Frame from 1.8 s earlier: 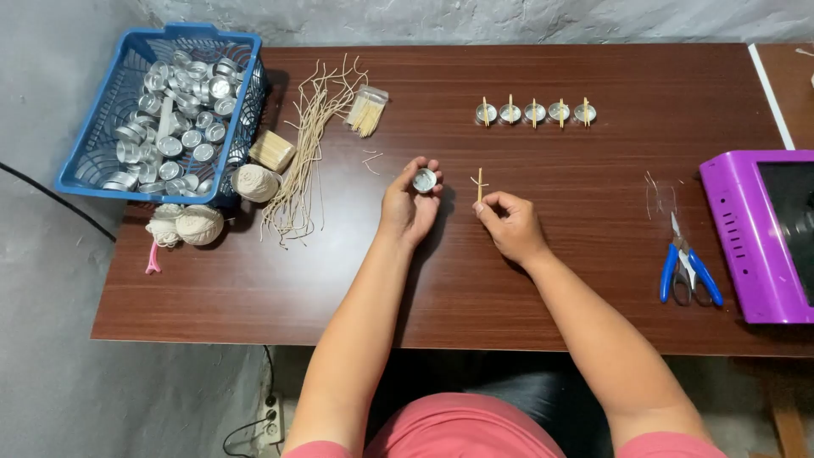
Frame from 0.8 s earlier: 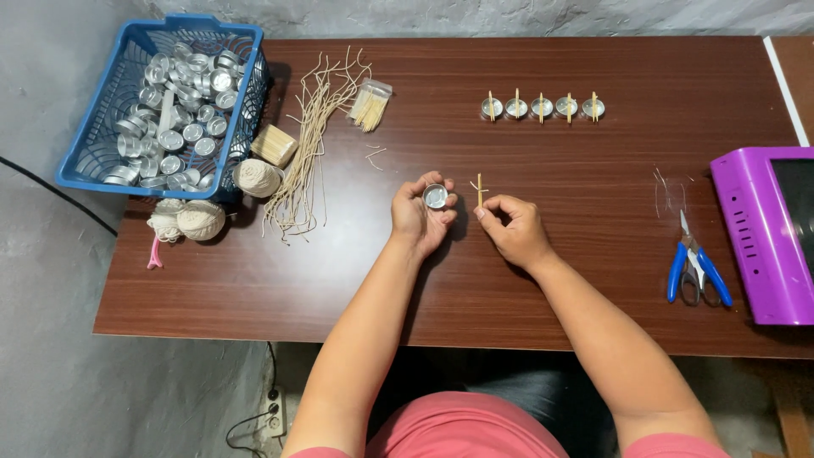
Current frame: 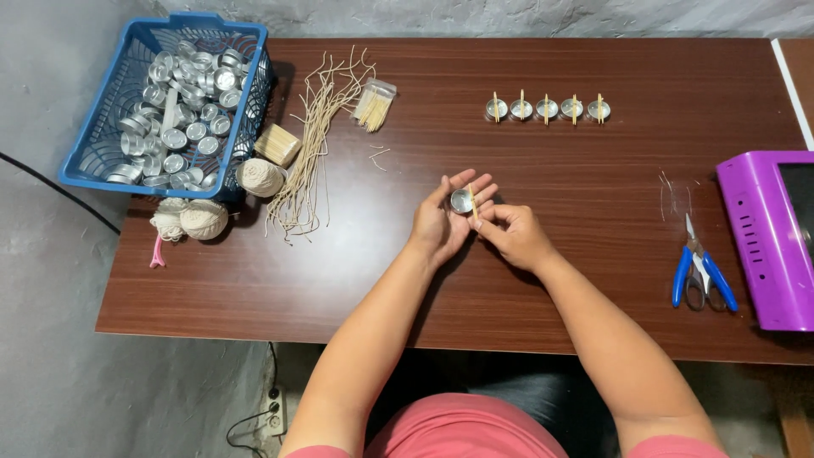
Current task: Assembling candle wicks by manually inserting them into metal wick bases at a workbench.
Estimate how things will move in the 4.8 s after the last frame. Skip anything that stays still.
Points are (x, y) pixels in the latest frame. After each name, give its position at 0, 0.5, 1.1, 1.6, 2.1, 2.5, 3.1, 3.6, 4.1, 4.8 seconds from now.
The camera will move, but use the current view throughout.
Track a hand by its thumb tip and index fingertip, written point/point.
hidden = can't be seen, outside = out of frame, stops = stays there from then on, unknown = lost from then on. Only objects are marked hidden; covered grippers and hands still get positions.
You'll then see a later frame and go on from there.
small metal tealight cup: (462, 201) (467, 201) (472, 204) (468, 204) (469, 211) (474, 216) (478, 222) (468, 212) (463, 210) (470, 211)
toothpick pair with wick: (473, 204) (476, 205) (473, 203) (467, 205) (473, 224) (476, 231) (479, 236) (471, 226) (466, 225) (466, 211)
left hand: (445, 175)/(472, 172) (452, 180)/(475, 171) (458, 182)/(478, 169) (452, 176)/(477, 169) (443, 179)/(480, 186) (455, 176)/(494, 191) (461, 184)/(492, 200) (447, 178)/(476, 186) (439, 174)/(476, 179) (447, 176)/(480, 178)
right hand: (473, 222)/(474, 229) (482, 222)/(481, 227) (478, 222)/(478, 230) (474, 225)/(478, 234) (486, 228)/(483, 202) (495, 231)/(483, 196) (482, 239)/(475, 204) (475, 250)/(486, 218) (468, 239)/(465, 232) (464, 234)/(466, 226)

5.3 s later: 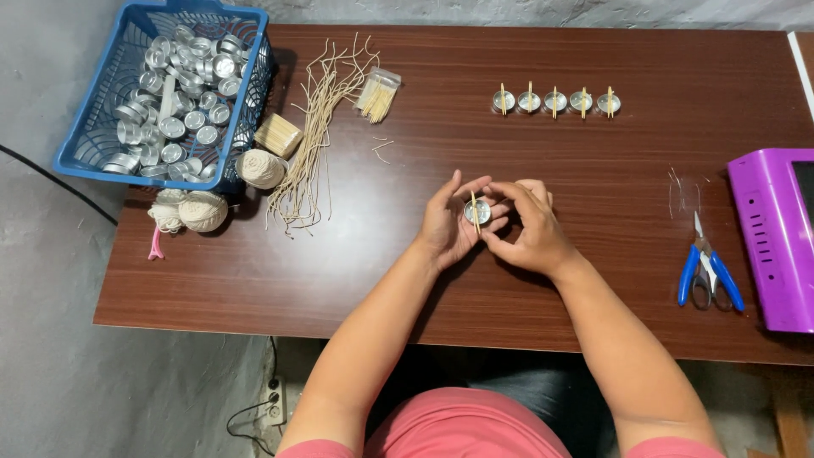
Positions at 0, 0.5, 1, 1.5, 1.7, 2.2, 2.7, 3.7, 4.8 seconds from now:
small metal tealight cup: (477, 211) (483, 212) (586, 146) (617, 141) stops
toothpick pair with wick: (476, 214) (482, 214) (583, 147) (615, 142) stops
left hand: (455, 171)/(488, 179) (460, 172)/(490, 181) (451, 168)/(474, 178) (454, 169)/(475, 178) (456, 170)/(478, 178) (461, 173)/(479, 178) (461, 173)/(478, 177) (461, 174)/(479, 178) (473, 180)/(467, 189)
right hand: (484, 237)/(490, 188) (485, 228)/(492, 188) (585, 159)/(602, 124) (617, 152)/(635, 120) (621, 148)/(638, 117) (602, 153)/(643, 118) (604, 143)/(636, 119) (602, 143)/(636, 120) (469, 211)/(470, 193)

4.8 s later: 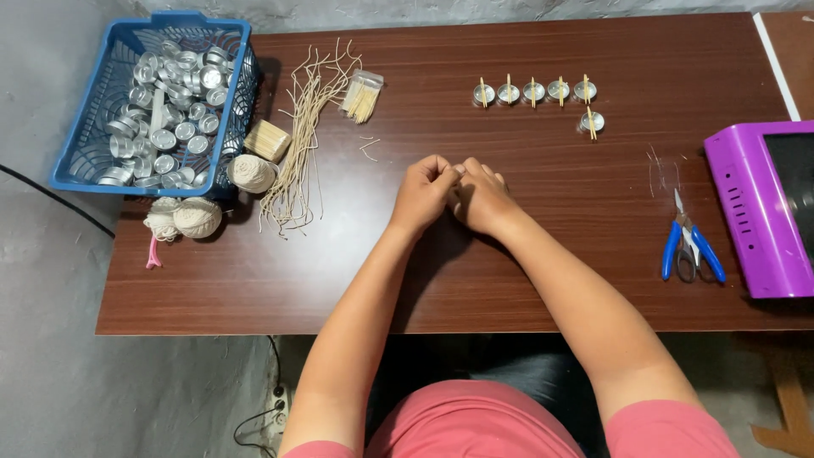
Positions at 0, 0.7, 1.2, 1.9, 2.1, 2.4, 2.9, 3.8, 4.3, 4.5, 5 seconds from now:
left hand: (457, 170)/(451, 180) (323, 153)/(317, 147) (370, 150)/(370, 146) (368, 148)/(365, 147) (368, 146)/(358, 146) (364, 143)/(358, 142) (352, 123)/(351, 120) (212, 171)/(194, 176) (192, 175)/(205, 187) (192, 177)/(216, 175) (177, 142)/(188, 123)

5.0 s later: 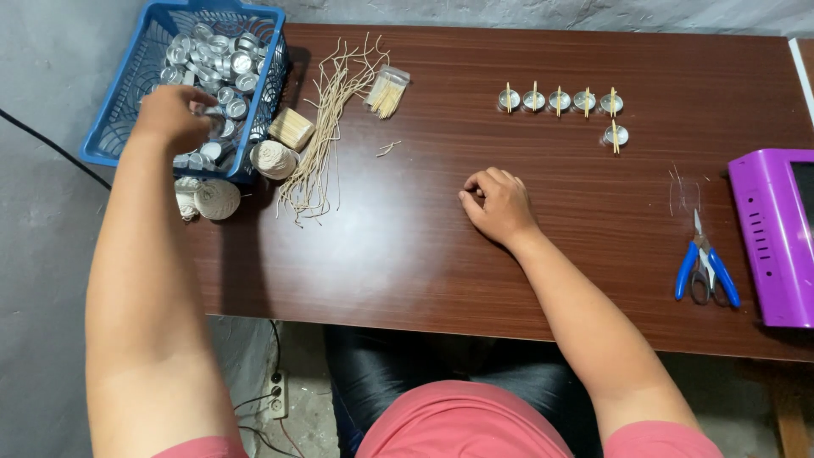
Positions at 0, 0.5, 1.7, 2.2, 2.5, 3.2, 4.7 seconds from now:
small metal tealight cup: (211, 111) (340, 130) (459, 200) (476, 191) (478, 189) stops
left hand: (207, 124)/(219, 106) (346, 129)/(348, 114) (460, 202)/(453, 155) (480, 189)/(478, 175) (474, 183)/(475, 179) (400, 123)/(396, 123) (349, 128)/(344, 130)
right hand: (464, 195)/(469, 193) (466, 195)/(469, 190) (455, 219)/(463, 165) (462, 206)/(467, 175) (463, 203)/(472, 170) (465, 205)/(477, 160) (470, 194)/(482, 163)

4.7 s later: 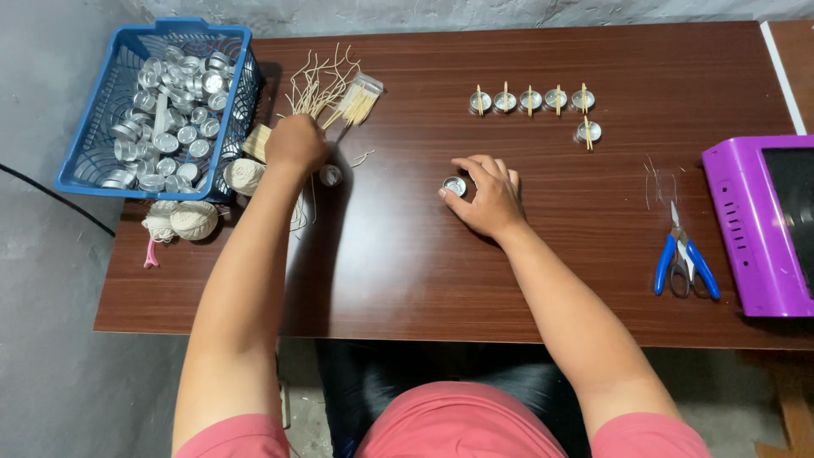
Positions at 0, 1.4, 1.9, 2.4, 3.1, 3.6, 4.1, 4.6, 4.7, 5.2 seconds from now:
pair of wooden toothpicks: (331, 120) (479, 164) (460, 173) (450, 177) (459, 171) stops
single wooden toothpick: hidden (370, 136) (359, 134) stops
short piece of wick: (360, 160) (360, 160) (360, 160) hidden hidden hidden hidden hidden hidden (411, 145)
left hand: (321, 138)/(317, 140) (351, 148)/(351, 149) (438, 182)/(438, 171) (411, 176)/(411, 173) (363, 154)/(359, 155) (364, 136)/(360, 136) (364, 152)/(359, 151) (366, 147)/(365, 145) (365, 146)/(363, 144) (411, 155)/(410, 141)
right hand: (444, 196)/(453, 165) (478, 163)/(473, 169) (461, 174)/(455, 174) (453, 180)/(453, 173) (461, 175)/(464, 163) (460, 175)/(462, 163) (462, 176)/(465, 164) (461, 176)/(463, 163) (461, 176)/(464, 162) (456, 180)/(461, 159)

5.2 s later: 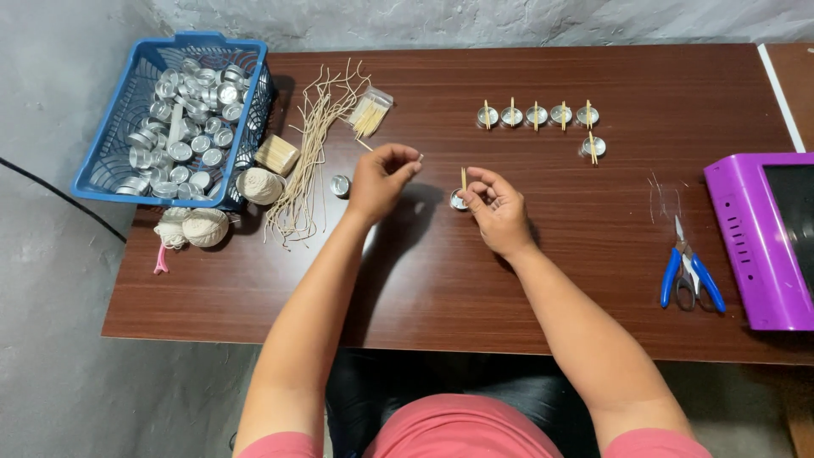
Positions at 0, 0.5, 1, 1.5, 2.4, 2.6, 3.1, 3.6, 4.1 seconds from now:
pair of wooden toothpicks: (464, 184) (451, 198) (450, 202) (450, 204) (449, 203) (447, 203) stops
short piece of wick: (420, 158) (441, 194) (447, 199) (460, 198) (460, 198) (449, 201) hidden hidden hidden
left hand: (420, 167)/(418, 154) (442, 197)/(438, 187) (441, 198)/(436, 190) (442, 201)/(436, 192) (442, 203)/(437, 184) (446, 208)/(437, 181) (445, 208)/(442, 183) stops
right hand: (464, 192)/(468, 171) (456, 206)/(456, 194) (456, 208)/(458, 196) (457, 210)/(459, 193) (456, 208)/(459, 194) (453, 207)/(457, 197) stops

